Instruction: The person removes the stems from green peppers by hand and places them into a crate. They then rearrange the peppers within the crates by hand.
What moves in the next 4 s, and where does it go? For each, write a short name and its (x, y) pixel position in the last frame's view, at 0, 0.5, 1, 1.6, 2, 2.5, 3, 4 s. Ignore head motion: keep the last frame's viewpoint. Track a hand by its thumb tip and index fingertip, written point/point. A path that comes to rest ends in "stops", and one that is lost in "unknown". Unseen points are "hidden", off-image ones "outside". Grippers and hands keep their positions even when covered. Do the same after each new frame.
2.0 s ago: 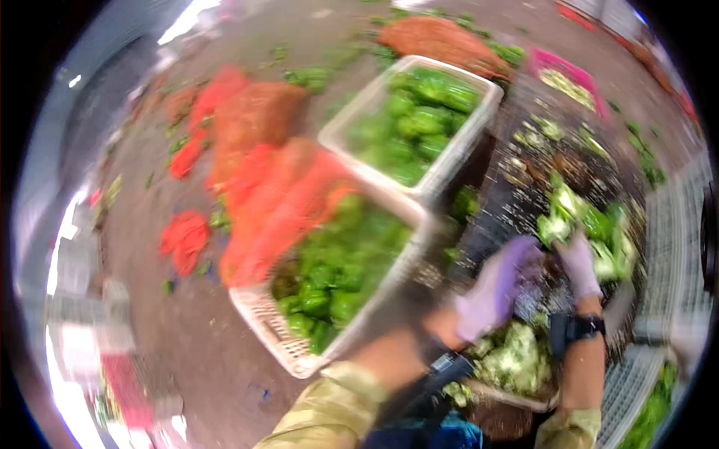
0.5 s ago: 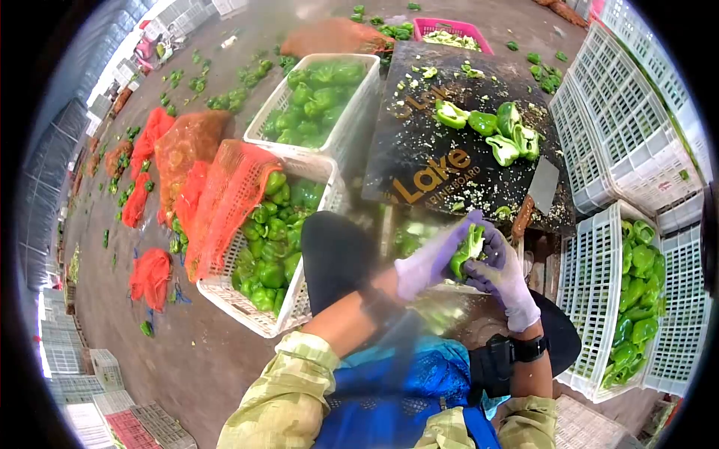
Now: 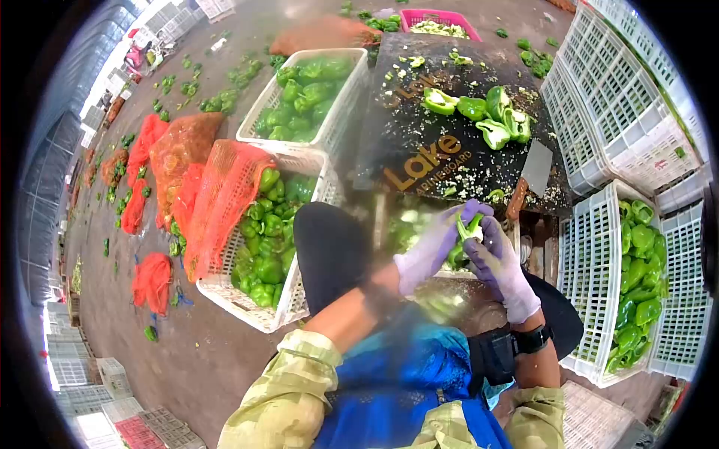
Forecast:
green pepper half: (464, 238) (472, 223) (453, 256) (421, 216) (443, 218) (469, 219) (632, 275) hidden
left hand: (473, 201)/(488, 215) (466, 192)/(488, 200) (472, 222)/(484, 215) (402, 181)/(440, 174) (445, 201)/(450, 184) (445, 197)/(456, 180) (419, 175)/(435, 177) (411, 141)/(427, 143)
right hand: (468, 239)/(468, 218) (453, 234)/(465, 216) (462, 254)/(459, 243) (488, 232)/(503, 205) (459, 233)/(461, 211) (473, 232)/(476, 195) (638, 281)/(636, 263) (503, 142)/(494, 130)

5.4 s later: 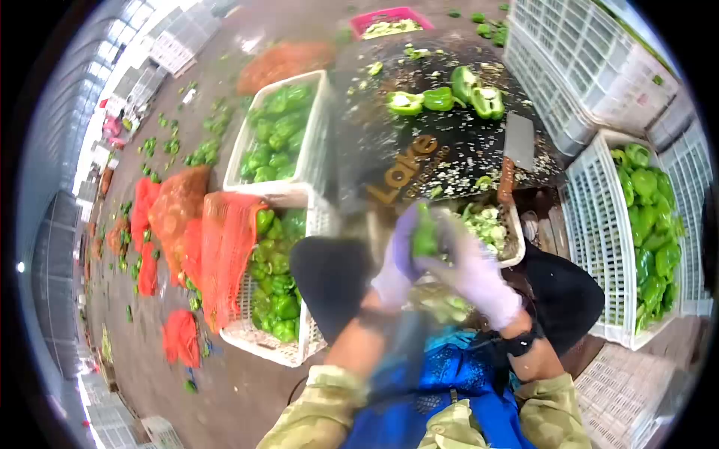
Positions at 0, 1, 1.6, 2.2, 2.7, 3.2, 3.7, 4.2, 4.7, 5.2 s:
green pepper half: (425, 233) (650, 235) hidden hidden hidden hidden hidden hidden hidden hidden
green pepper half: (488, 102) (488, 102) (486, 100) (427, 194) (439, 238) (451, 295) (431, 249) (421, 246) (426, 261) (425, 247)
left hand: (426, 226)/(430, 207) (373, 178)/(395, 171) (384, 144)/(401, 144) (403, 158)/(440, 167) (391, 203)/(439, 199) (449, 289)/(472, 255) (414, 227)/(441, 217) (406, 234)/(412, 209) (425, 239)/(434, 218) (413, 229)/(418, 203)
right hand: (423, 261)/(436, 215) (648, 237)/(651, 236) (487, 123)/(484, 109) (461, 207)/(444, 196) (463, 226)/(454, 203) (458, 268)/(435, 248) (456, 260)/(454, 234) (457, 232)/(452, 231) (428, 296)/(428, 268) (448, 250)/(458, 232)

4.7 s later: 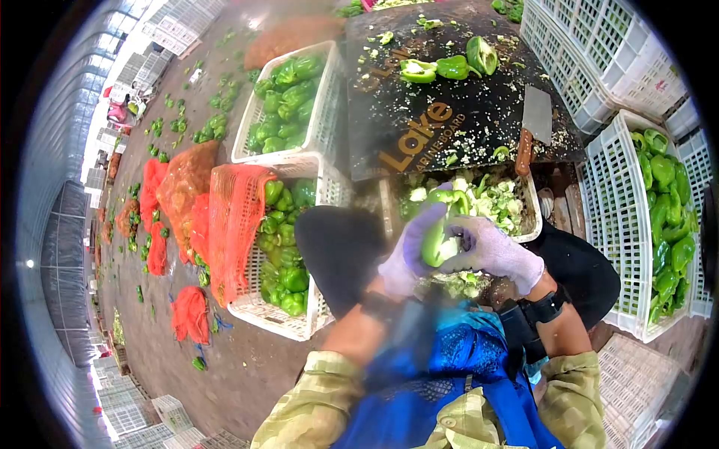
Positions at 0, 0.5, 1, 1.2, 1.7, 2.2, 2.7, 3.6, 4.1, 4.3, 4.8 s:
green pepper half: (442, 230) (440, 215) (455, 196) (485, 175) (699, 291) (673, 219) hidden hidden hidden hidden hidden
green pepper half: (418, 71) (418, 71) (418, 71) (418, 71) (418, 71) (418, 71) (414, 71) (436, 178) (447, 199) (438, 201) (440, 201)
left hand: (441, 205)/(450, 185) (429, 193)/(433, 168) (432, 204)/(443, 169) (395, 164)/(439, 150) (406, 149)/(433, 138) (371, 124)/(390, 117) (346, 117)/(361, 109) (416, 150)/(429, 134) (438, 183)/(452, 169) (411, 181)/(437, 165) (451, 192)/(450, 166)
right hand: (443, 267)/(444, 237) (465, 218)/(475, 200) (456, 228)/(466, 169) (521, 210)/(495, 157) unknown

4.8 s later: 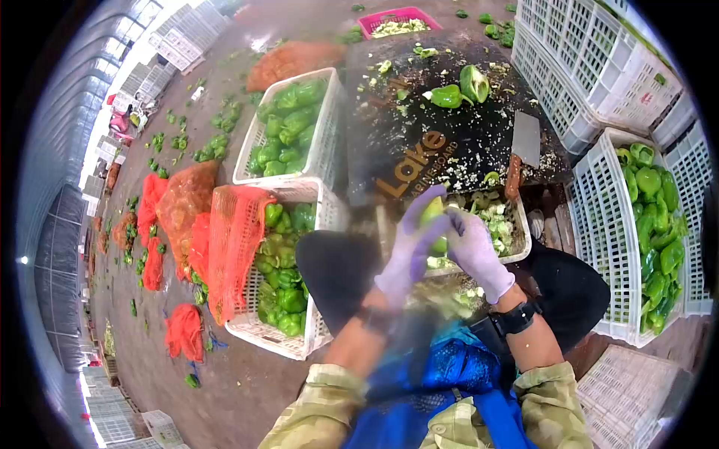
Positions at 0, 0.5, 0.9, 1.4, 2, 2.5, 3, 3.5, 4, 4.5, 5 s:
green pepper half: (434, 224) (446, 206) (454, 223) (444, 249) (454, 260) (462, 270) (457, 276) (469, 266) (471, 241) (595, 189) (654, 225)
left hand: (444, 216)/(443, 192) (430, 197)/(427, 174) (472, 234)/(463, 198) (432, 208)/(435, 206) (454, 245)/(454, 235) (456, 282)/(453, 265) (462, 246)/(461, 247) (460, 260)/(454, 259) (423, 217)/(421, 209) (396, 182)/(421, 182) (362, 149)/(381, 144)
right hand: (442, 224)/(441, 225) (448, 229)/(462, 190) (465, 243)/(471, 202) (452, 268)/(456, 232) (457, 277)/(458, 246) (471, 291)/(467, 266) (463, 287)/(459, 274) (469, 274)/(469, 262) (475, 250)/(475, 226) (611, 191)/(611, 190) (649, 234)/(665, 226)

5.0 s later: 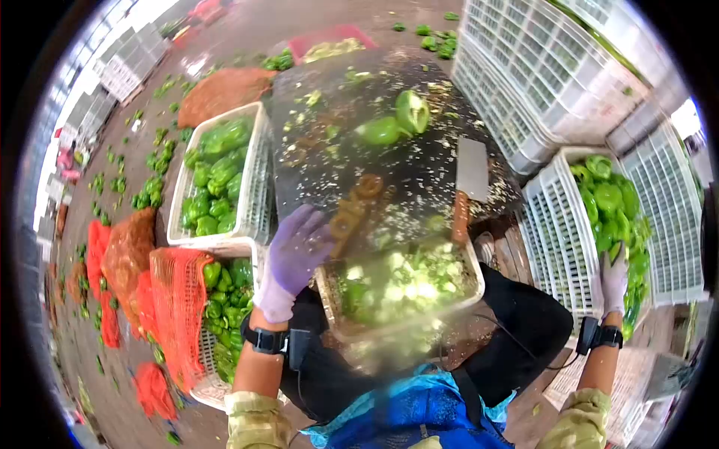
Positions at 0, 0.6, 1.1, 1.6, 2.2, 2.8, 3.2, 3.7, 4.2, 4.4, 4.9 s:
green pepper half: (380, 131) (380, 131) (359, 145) (347, 240) (322, 238) (322, 243) (330, 238) (322, 237) (317, 243) (349, 259) (345, 267)
left hand: (287, 224)/(309, 210) (284, 217)/(300, 203) (281, 210)/(296, 198) (319, 217)/(337, 201) (300, 227)/(314, 202) (307, 224)/(333, 210) (339, 261)/(319, 208) (326, 257)/(328, 207) (304, 229)/(317, 203) (337, 226)/(346, 213) (338, 237)/(348, 211)
right hand: (611, 253)/(628, 241) (407, 167)/(396, 128) (361, 162)/(361, 135) (356, 262)/(346, 217) (323, 271)/(327, 230) (323, 275)/(319, 236) (335, 257)/(346, 232) (339, 246)/(345, 229) (375, 289)/(378, 272) (364, 258)/(371, 230) (359, 258)/(359, 232)

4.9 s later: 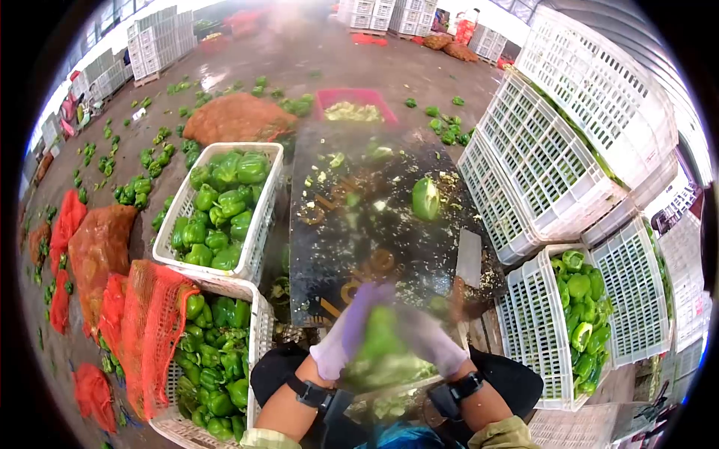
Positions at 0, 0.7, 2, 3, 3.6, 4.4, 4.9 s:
green pepper half: (380, 335) (570, 293) hidden hidden hidden hidden hidden
green pepper half: (426, 199) (426, 199) (424, 222) (388, 300) (368, 316) (376, 310) (384, 313)
left hand: (382, 308)/(387, 285) (361, 280)/(379, 280) (355, 277)/(370, 267) (378, 298)/(382, 272) (387, 332)/(380, 280) (384, 316)/(380, 283) (379, 317)/(377, 291)
right hand: (396, 328)/(392, 305) (572, 297)/(578, 289) (408, 236)/(421, 237) (377, 334)/(389, 293) (374, 352)/(373, 310) (374, 334)/(382, 303) (398, 322)/(413, 301)

